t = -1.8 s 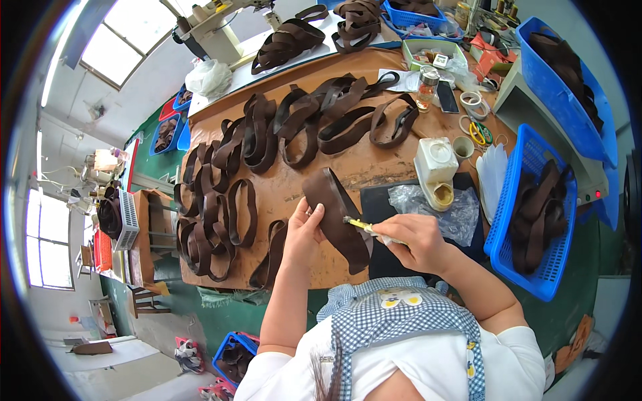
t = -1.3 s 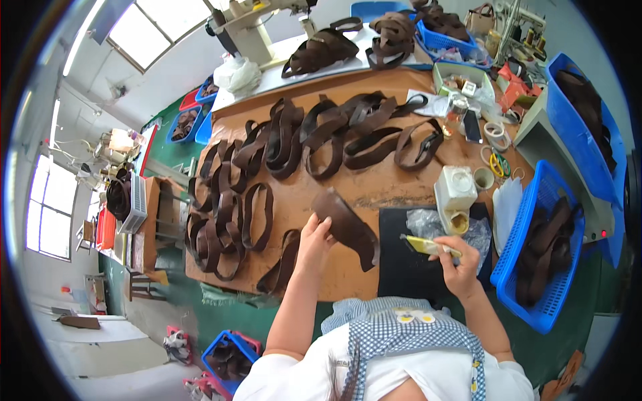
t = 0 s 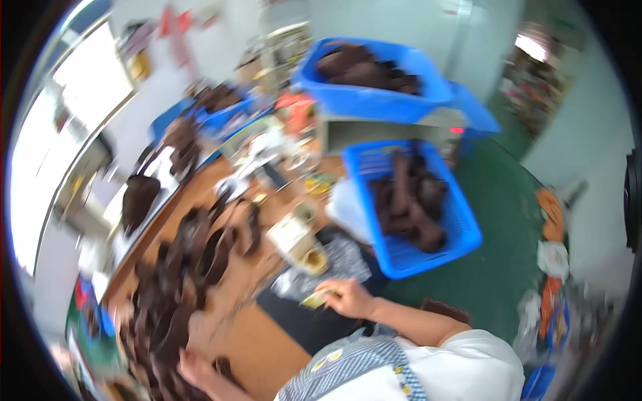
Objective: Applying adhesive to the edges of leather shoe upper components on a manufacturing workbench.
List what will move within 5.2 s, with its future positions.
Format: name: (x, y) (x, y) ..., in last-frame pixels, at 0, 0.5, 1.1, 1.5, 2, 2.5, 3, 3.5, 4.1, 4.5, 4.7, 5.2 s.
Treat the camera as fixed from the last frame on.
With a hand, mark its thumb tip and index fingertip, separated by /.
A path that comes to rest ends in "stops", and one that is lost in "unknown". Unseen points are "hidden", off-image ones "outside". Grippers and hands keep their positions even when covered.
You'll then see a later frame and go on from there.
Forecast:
yellow-handled glue brush: (318, 298) (306, 301) (336, 294) (332, 295) (324, 284) (328, 283) (378, 288) (448, 267) (362, 259) (317, 253) (323, 255) (289, 269)
brown leather loop: (173, 337) (194, 346) (211, 277) (216, 284) stops
brown leather loop: hidden hidden hidden hidden hidden hidden (400, 184) (396, 179) (299, 199) (256, 312) (238, 310) (237, 290)
left hand: (178, 351)/(180, 353) (211, 358)/(200, 357) (234, 293)/(225, 290) (253, 301)/(248, 297) (244, 395)/(239, 393) (231, 388)/(226, 386) (301, 281)/(301, 276) (391, 203)/(382, 199) (291, 234)/(276, 215) (275, 325)/(263, 312) (276, 326)/(263, 315) (278, 316)/(267, 305)
right hand: (322, 295)/(317, 291) (310, 292)/(306, 292) (341, 286)/(338, 286) (336, 286)/(333, 286) (324, 276)/(321, 277) (329, 276)/(327, 276) (388, 281)/(383, 279) (461, 259)/(454, 259) (368, 253)/(364, 253) (319, 250)/(318, 246) (327, 248)/(327, 248) (296, 258)/(292, 259)

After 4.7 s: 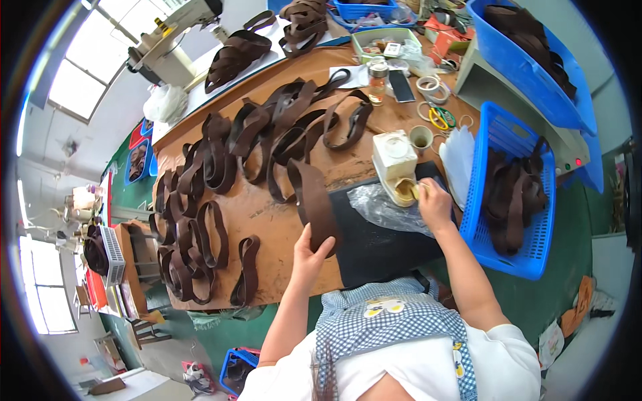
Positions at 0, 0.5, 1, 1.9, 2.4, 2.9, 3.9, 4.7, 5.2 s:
yellow-handled glue brush: (414, 190) (390, 187) (378, 219) (404, 211) (380, 189) (380, 231) (352, 225) (368, 212) (370, 220)
brown leather loop: (314, 206) (325, 183) (335, 198) (322, 187) (332, 202) (333, 212) (323, 226) (241, 218) (190, 179)
left hand: (334, 237)/(326, 219) (343, 229)/(338, 211) (342, 221)/(339, 202) (331, 218)/(327, 193) (331, 212)/(327, 190) (321, 206)/(320, 188) (301, 199)/(308, 192) (235, 227)/(228, 224) (205, 199)/(196, 195)
right hand: (422, 186)/(422, 186) (406, 180)/(398, 179) (388, 218)/(386, 211) (419, 208)/(411, 200) (393, 186)/(386, 179) (389, 234)/(387, 225) (377, 239)/(365, 229) (379, 206)/(374, 204) (380, 216)/(376, 213)

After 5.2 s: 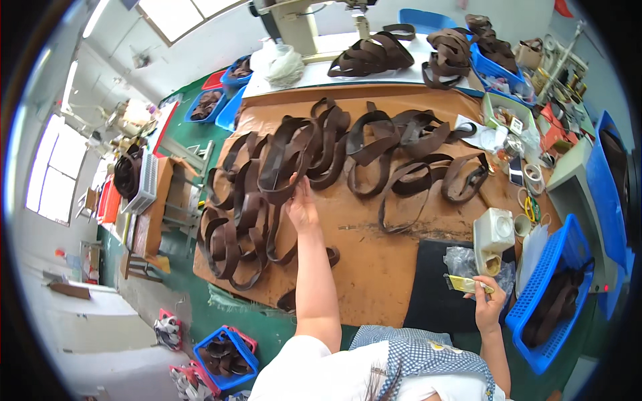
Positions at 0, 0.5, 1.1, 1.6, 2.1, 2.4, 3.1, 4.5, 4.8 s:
yellow-handled glue brush: (466, 285) (463, 293) (542, 358) (544, 383) (559, 334) (502, 270) (495, 279) (514, 300) (514, 289)
brown leather loop: (287, 158) (333, 170) stops
brown leather loop: hidden hidden hidden (550, 318) (562, 234) (397, 279) (436, 264) (467, 270) (465, 284)
left hand: (298, 188)/(289, 179) (314, 205)/(320, 199) (555, 301)/(554, 297) (519, 339)/(524, 326) (557, 229)/(556, 222) (399, 277)/(399, 258) (427, 291)/(420, 256) (447, 283)/(448, 252) (456, 277)/(456, 258)
right hand: (477, 284)/(474, 280) (474, 296)/(472, 290) (544, 364)/(545, 359) (544, 390)/(545, 386) (565, 338)/(564, 332) (506, 270)/(507, 267) (508, 273)/(502, 273) (522, 301)/(519, 296) (521, 290)/(519, 283)

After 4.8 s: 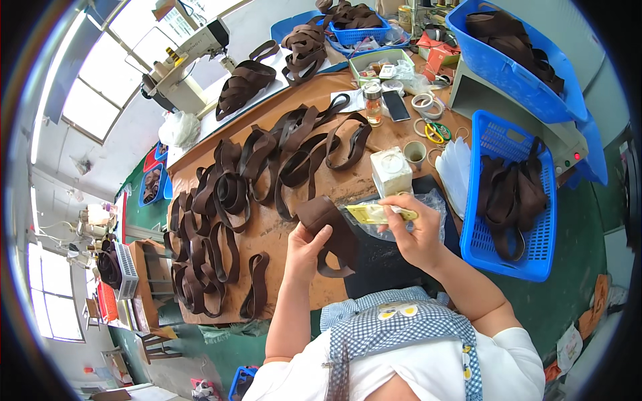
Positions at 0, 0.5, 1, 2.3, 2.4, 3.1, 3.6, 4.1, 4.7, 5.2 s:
yellow-handled glue brush: (378, 213) (367, 227) (403, 235) (351, 251) (354, 252) (407, 231) (436, 242) (526, 278) (545, 271) (547, 219)
brown leather loop: (331, 231) (333, 240) (335, 230) (313, 234) (312, 230) (239, 207) (264, 220) stops
brown leather loop: hidden hidden hidden hidden hidden hidden hidden (501, 187) (510, 183) (482, 234)
brown leather loop: hidden hidden hidden hidden hidden hidden hidden hidden (516, 202) (500, 261)
left hand: (330, 229)/(327, 213) (322, 225)/(322, 209) (318, 232)/(319, 219) (307, 223)/(312, 217) (304, 222)/(310, 217) (262, 226)/(255, 220) (269, 234)/(270, 231) (498, 214)/(497, 208) (516, 192)/(512, 181) (478, 234)/(482, 224)
right hand: (389, 210)/(383, 204) (378, 226)/(376, 219) (411, 234)/(406, 228) (372, 260)/(361, 252) (374, 261)/(364, 254) (416, 227)/(411, 223) (445, 245)/(441, 237) (535, 282)/(532, 276) (554, 276)/(551, 270) (561, 227)/(559, 217)

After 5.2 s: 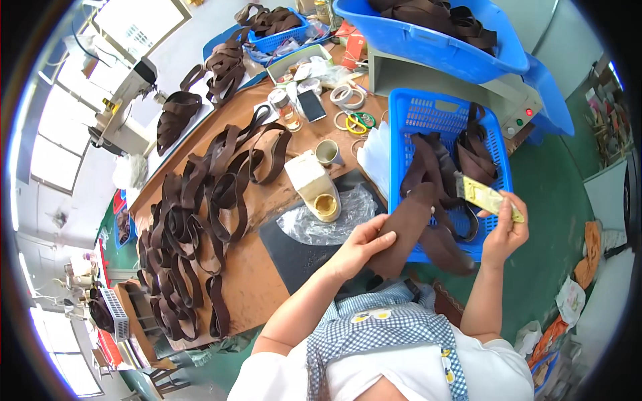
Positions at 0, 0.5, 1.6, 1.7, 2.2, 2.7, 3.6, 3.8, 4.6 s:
yellow-handled glue brush: (488, 198) (354, 213) (348, 210) (342, 218) (284, 216) (286, 248) (299, 228) (279, 223) (295, 255)
brown leather loop: (403, 229) (263, 244) (272, 257) (264, 254) (250, 224) (256, 241) (239, 239) (246, 250) (249, 252)
left hand: (391, 232)/(400, 218) (284, 264)/(275, 251) (275, 279)/(270, 264) (273, 273)/(263, 254) (278, 258)/(259, 235) (269, 253)/(255, 232) (250, 251)/(246, 229) (254, 250)/(249, 229) (249, 249)/(248, 230)
right hand: (507, 205)/(503, 194) (362, 209)/(360, 204) (349, 204)/(349, 204) (346, 206)/(345, 208) (292, 207)/(289, 205) (294, 240)/(291, 238) (312, 219)/(305, 214) (288, 217)/(283, 212) (305, 252)/(298, 246)

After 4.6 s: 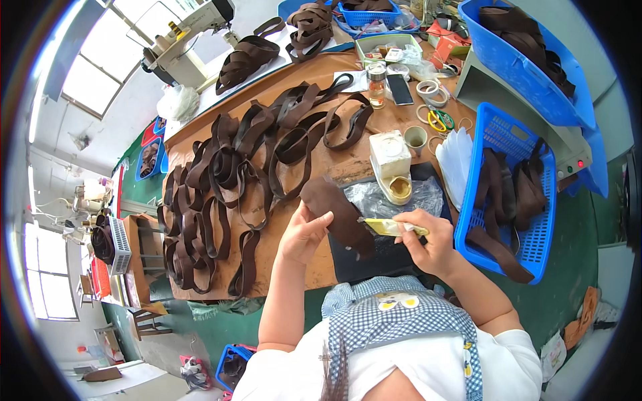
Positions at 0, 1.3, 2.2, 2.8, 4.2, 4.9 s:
yellow-handled glue brush: (391, 228) (369, 233) (434, 226) (542, 252) (402, 183) (376, 190)
brown leather loop: (337, 214) (327, 216) (298, 126) stops
brown leather loop: (499, 254) (499, 254) (499, 254) (499, 254) (319, 241) (323, 195)
left hand: (325, 211)/(325, 191) (310, 205)/(314, 191) (298, 139)/(296, 137) (463, 209)/(470, 203) (322, 246)/(323, 235) (339, 229)/(327, 202)
right hand: (403, 226)/(398, 219) (389, 241)/(379, 233) (443, 228)/(439, 222) (549, 263)/(550, 255) (405, 177)/(406, 174) (389, 182)/(383, 180)

